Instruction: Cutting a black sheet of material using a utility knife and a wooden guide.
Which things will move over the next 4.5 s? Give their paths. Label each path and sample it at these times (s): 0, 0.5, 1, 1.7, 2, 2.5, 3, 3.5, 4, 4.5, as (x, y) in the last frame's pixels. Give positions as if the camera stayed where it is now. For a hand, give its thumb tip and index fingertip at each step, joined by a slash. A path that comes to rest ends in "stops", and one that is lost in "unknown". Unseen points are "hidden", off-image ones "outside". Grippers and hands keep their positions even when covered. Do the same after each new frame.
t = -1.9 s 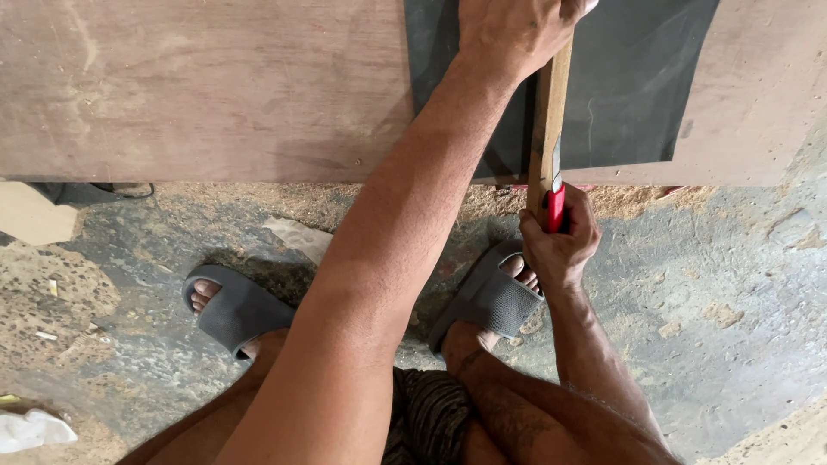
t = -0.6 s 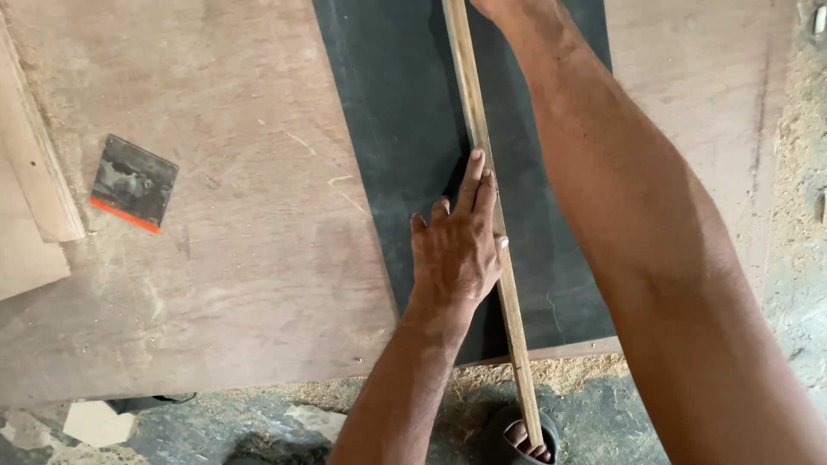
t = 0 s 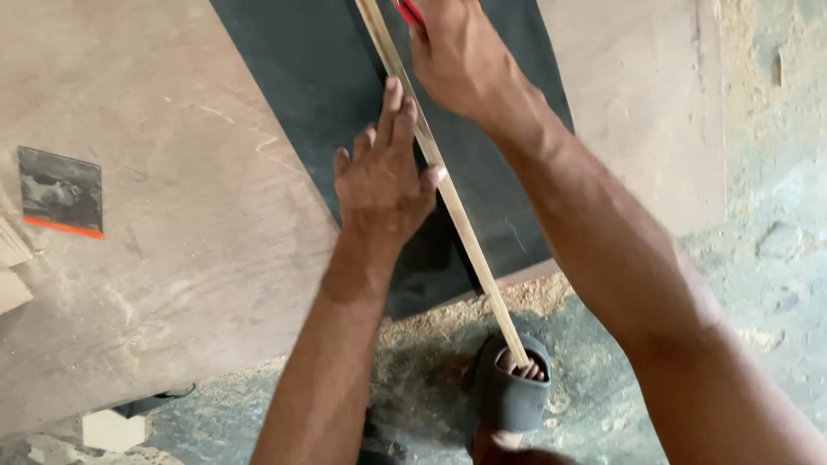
red utility knife: (410, 12) (514, 248) (550, 341) (492, 318) (496, 321) (496, 323) (497, 328) (518, 319) stops
long wooden guide strip: (417, 123) (436, 144) (436, 143) (412, 134) (412, 129) (412, 129) (415, 132) (438, 141) (439, 148) (440, 149)
left hand: (437, 177)/(409, 101) (449, 169)/(415, 102) (443, 168)/(415, 102) (450, 173)/(384, 108) (446, 173)/(381, 102) (449, 176)/(383, 100) (449, 176)/(385, 103) (467, 146)/(410, 80) (453, 139)/(421, 102) (451, 138)/(419, 107)
right hand: (419, 11)/outside (543, 291)/(528, 257) (578, 395)/(565, 350) (475, 338)/(491, 304) (469, 337)/(482, 307) (466, 336)/(480, 309) (467, 339)/(481, 310) (482, 327)/(497, 300) (476, 321)/(493, 296) (476, 321)/(493, 294)

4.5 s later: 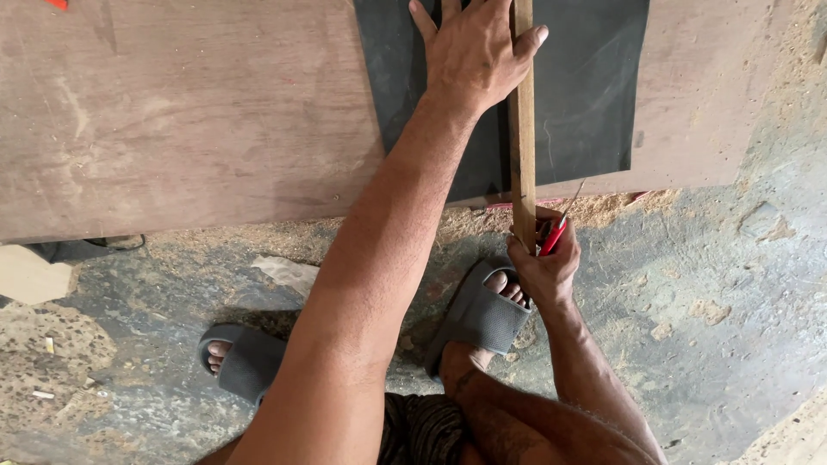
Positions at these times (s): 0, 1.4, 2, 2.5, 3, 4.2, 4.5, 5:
red utility knife: (554, 234) hidden hidden outside (580, 144) (512, 220) (512, 228) (518, 229)
long wooden guide strip: (523, 45) outside outside outside (510, 0) outside stops
left hand: (539, 35)/outside (513, 43)/outside (511, 32)/outside (508, 40)/outside (504, 40)/outside (512, 51)/outside stops

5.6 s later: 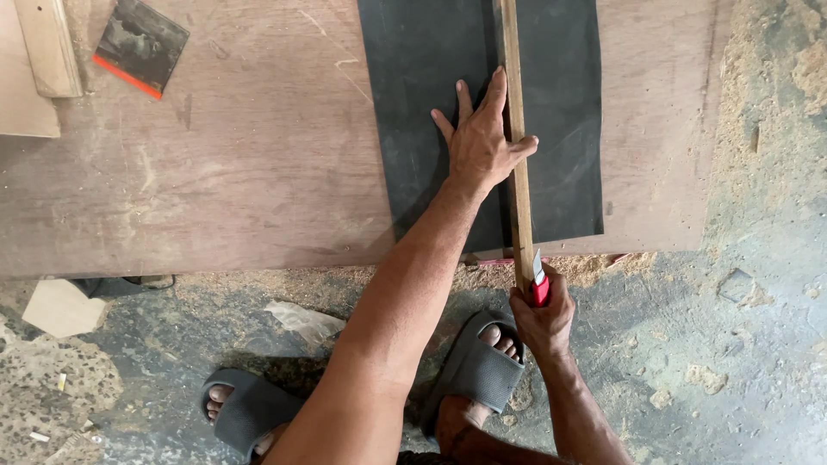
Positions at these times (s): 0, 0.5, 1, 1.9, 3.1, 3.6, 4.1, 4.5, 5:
red utility knife: (540, 284) (539, 284) (539, 284) hidden hidden hidden outside (563, 154) (576, 282)
long wooden guide strip: (514, 98) (513, 98) (513, 101) (520, 131) (514, 68) (509, 60) (516, 70) (517, 87) (520, 90)
left hand: (537, 143)/(498, 66) (537, 143)/(496, 67) (535, 143)/(496, 68) (541, 131)/(516, 71) (521, 137)/(513, 55) (521, 123)/(509, 44) (518, 128)/(516, 44) stops
right hand: (514, 292)/(542, 264) (515, 291)/(539, 267) (514, 291)/(540, 266) (515, 285)/(538, 263) outside unknown

